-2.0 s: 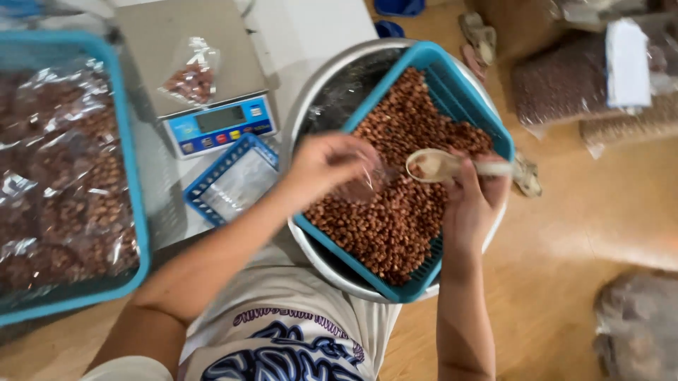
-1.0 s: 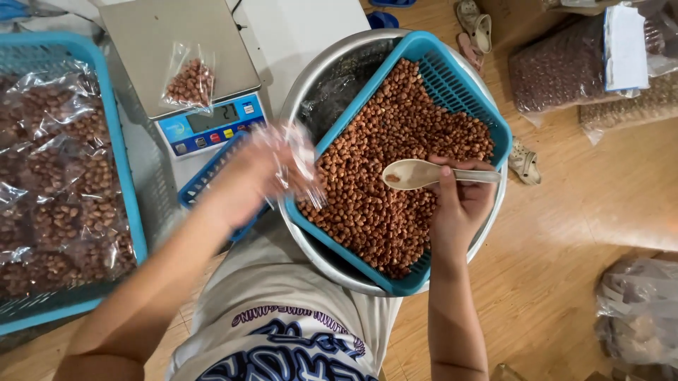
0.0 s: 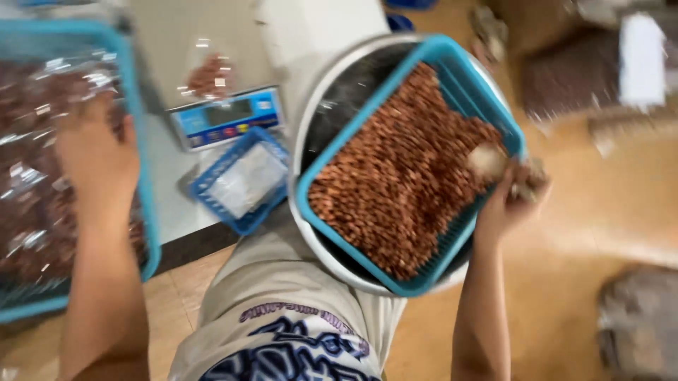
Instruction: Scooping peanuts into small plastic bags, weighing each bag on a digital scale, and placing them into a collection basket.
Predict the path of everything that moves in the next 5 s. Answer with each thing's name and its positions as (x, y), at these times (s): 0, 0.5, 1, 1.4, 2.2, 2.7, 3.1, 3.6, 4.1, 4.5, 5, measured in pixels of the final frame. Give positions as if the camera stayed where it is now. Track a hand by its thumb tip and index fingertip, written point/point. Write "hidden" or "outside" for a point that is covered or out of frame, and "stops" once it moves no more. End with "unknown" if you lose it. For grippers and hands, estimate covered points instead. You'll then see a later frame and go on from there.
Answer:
cream plastic spoon: (502, 169) (421, 145) (426, 172) (445, 179) (431, 193) (441, 193) (416, 197) (467, 228) (428, 199) (441, 188) (462, 185)
small clear peanut bag: (210, 74) (210, 74) (210, 74) (210, 74) (210, 74) (253, 112) (299, 210) (82, 75) (89, 82) stops
small clear peanut bag: hidden hidden (342, 159) (404, 183) (219, 74) (215, 67) stops
small clear peanut bag: hidden hidden hidden hidden hidden hidden hidden hidden hidden (331, 152) (408, 198)
left hand: (129, 118)/(123, 103) (266, 198)/(273, 187) (335, 159)/(332, 145) (405, 186)/(408, 157) (197, 49)/(193, 45) (242, 99)/(254, 95) (316, 196)/(327, 185) (118, 77)/(114, 71) (269, 194)/(275, 180) (333, 159)/(332, 149) (417, 199)/(421, 175)
right hand: (511, 172)/(513, 178) (418, 142)/(421, 146) (435, 163)/(448, 160) (450, 178)/(451, 183) (443, 188)/(451, 188) (460, 188)/(470, 190) (425, 196)/(433, 203) (480, 229)/(490, 233) (424, 196)/(430, 197) (451, 182)/(460, 182) (475, 175)/(482, 182)

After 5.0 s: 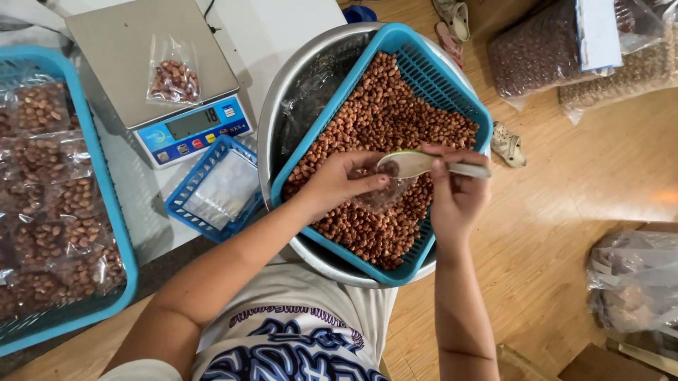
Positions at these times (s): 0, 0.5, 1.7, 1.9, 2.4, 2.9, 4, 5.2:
cream plastic spoon: (428, 165) (424, 168) (394, 177) (410, 183) (418, 200) (389, 180) (432, 156) (385, 165)
small clear peanut bag: (174, 77) (174, 77) (286, 207) (123, 128) (35, 90) stops
small clear peanut bag: (381, 185) (226, 100) (178, 74) (178, 74) (178, 74) (178, 74) (178, 74) (294, 157)
small clear peanut bag: hidden hidden hidden hidden hidden hidden (374, 178) (171, 78)
left hand: (388, 185)/(390, 161) (212, 73)/(203, 65) (292, 199)/(299, 182) (108, 118)/(128, 116) (189, 157)/(181, 143) (242, 200)/(248, 174) (383, 183)/(383, 161) (272, 125)/(290, 129)
right hand: (439, 154)/(446, 160) (439, 161)/(449, 161) (402, 170)/(418, 174) (420, 176)/(434, 182) (420, 194)/(428, 197) (396, 173)/(403, 171) (446, 150)/(454, 152) (395, 157)/(403, 159)

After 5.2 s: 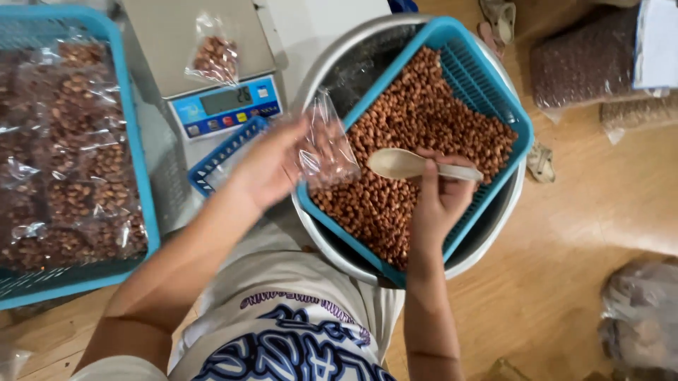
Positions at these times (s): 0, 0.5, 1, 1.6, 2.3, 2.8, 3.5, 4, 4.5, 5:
cream plastic spoon: (418, 167) (395, 174) (400, 173) (426, 165) (405, 174) (394, 177) (417, 171) (417, 167) (425, 170) (532, 168)
small clear peanut bag: (326, 148) (372, 228) (354, 224) (216, 55) (216, 55) (216, 55) (217, 57) (28, 48) hidden hidden
small clear peanut bag: (214, 55) (214, 55) (214, 55) (169, 4) (359, 215) (371, 229) (191, 52) (17, 46) hidden hidden
left hand: (311, 113)/(327, 119) (375, 206)/(382, 206) (372, 193)/(386, 196) outside (365, 193)/(379, 177) (378, 187)/(392, 202) (196, 33)/(201, 19) (50, 39)/(27, 26) (284, 236)/(295, 235) (309, 271)/(306, 271)
right hand: (431, 160)/(439, 163) (404, 164)/(414, 165) (409, 162)/(419, 162) (437, 169)/(440, 172) (416, 168)/(423, 171) (405, 168)/(411, 169) (426, 174)/(428, 174) (427, 169)/(429, 171) (435, 169)/(438, 174) (532, 174)/(530, 175)

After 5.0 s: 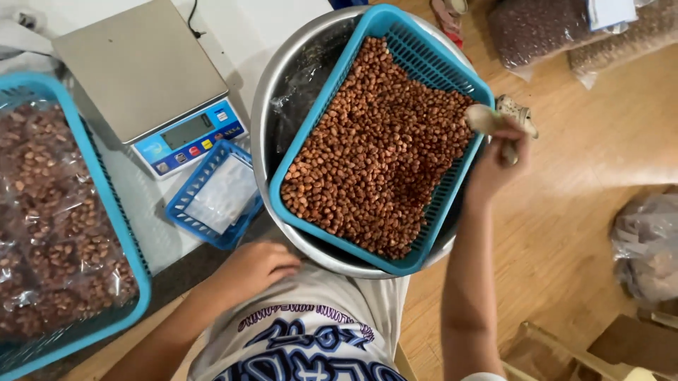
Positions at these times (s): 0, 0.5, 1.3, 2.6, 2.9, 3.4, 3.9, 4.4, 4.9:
cream plastic spoon: (493, 127) (399, 160) (411, 139) (422, 193) (397, 168) (385, 162) (415, 159) (392, 166) (392, 173)
small clear peanut bag: hidden (246, 181) (295, 154) (145, 86) (139, 81) (139, 81) (139, 81) (139, 81) (111, 120)
small clear peanut bag: hidden hidden hidden hidden hidden (229, 163) (369, 174) (188, 95) (159, 82)
left hand: (300, 273)/(297, 274) (268, 177)/(280, 163) (306, 153)/(301, 139) (135, 65)/(111, 44) (237, 194)/(242, 171) (231, 145)/(231, 140) (371, 179)/(372, 147) (167, 73)/(169, 72) unknown
right hand: (494, 132)/(491, 134) (403, 157)/(399, 162) (424, 130)/(441, 119) (435, 190)/(439, 186) (394, 166)/(396, 172) (395, 154)/(399, 152) (425, 160)/(423, 165) (404, 160)/(409, 159) (402, 166)/(407, 163)

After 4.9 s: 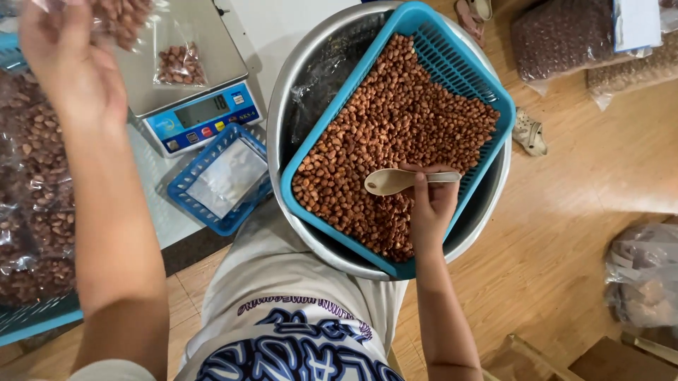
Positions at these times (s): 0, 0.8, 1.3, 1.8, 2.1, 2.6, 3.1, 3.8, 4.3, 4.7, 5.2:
cream plastic spoon: (408, 180) (412, 194) (479, 159) (406, 165) (386, 164) (431, 171) (448, 169) (446, 150) (452, 148) (449, 147) (434, 152)
small clear peanut bag: (140, 101) (69, 193) hidden hidden hidden hidden hidden hidden hidden hidden hidden
small clear peanut bag: (179, 60) (179, 60) (179, 60) (179, 60) (179, 60) (179, 60) (179, 60) (179, 60) (179, 60) (179, 60) (141, 24)
small clear peanut bag: hidden hidden hidden hidden (237, 148) (381, 192) (380, 126) (370, 154) (388, 176) (287, 142) (181, 71)
right hand: (419, 174)/(424, 172) (428, 192)/(441, 194) (484, 159)/(495, 154) (407, 159)/(413, 162) (392, 154)/(397, 152) (438, 163)/(442, 167) (461, 164)/(460, 165) (464, 144)/(470, 141) (471, 139)/(482, 142) (467, 139)/(476, 137) (452, 145)/(460, 146)

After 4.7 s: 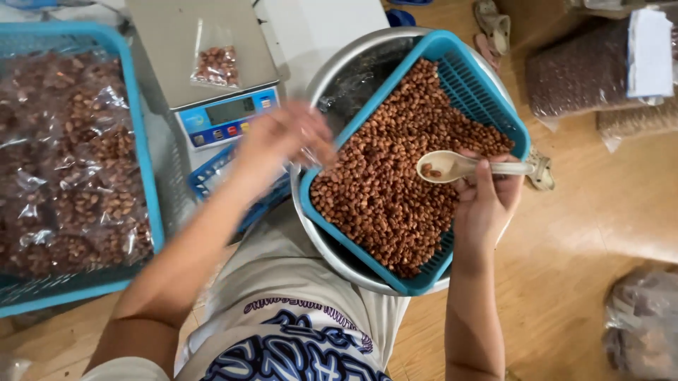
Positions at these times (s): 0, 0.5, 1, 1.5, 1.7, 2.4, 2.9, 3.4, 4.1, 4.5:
cream plastic spoon: (466, 167) (451, 170) (465, 173) (455, 196) (387, 233) (457, 225) (427, 181) (462, 171) (436, 181) (434, 181)
small clear peanut bag: (216, 61) (189, 24) (325, 190) (81, 144) (46, 144) hidden hidden hidden hidden hidden
small clear peanut bag: (312, 146) (218, 71) (218, 71) (218, 71) (218, 71) (218, 71) (218, 71) (218, 71) (218, 71) (167, 21)
small clear peanut bag: hidden hidden hidden hidden hidden hidden (295, 149) (408, 185) (233, 77) (215, 59)
left hand: (310, 124)/(316, 125) (179, 14)/outside (318, 160)/(332, 164) (111, 137)/(125, 132) (76, 153)/(51, 129) (260, 198)/(273, 175) (299, 144)/(293, 133) (411, 189)/(417, 163) (227, 51)/(231, 55) (162, 3)/outside
right hand: (484, 161)/(493, 161) (470, 165)/(478, 167) (476, 172)/(484, 176) (467, 196)/(478, 199) (403, 230)/(415, 228) (454, 217)/(464, 219) (440, 173)/(456, 172) (465, 167)/(475, 173) (445, 177)/(454, 176) (448, 174)/(457, 174)

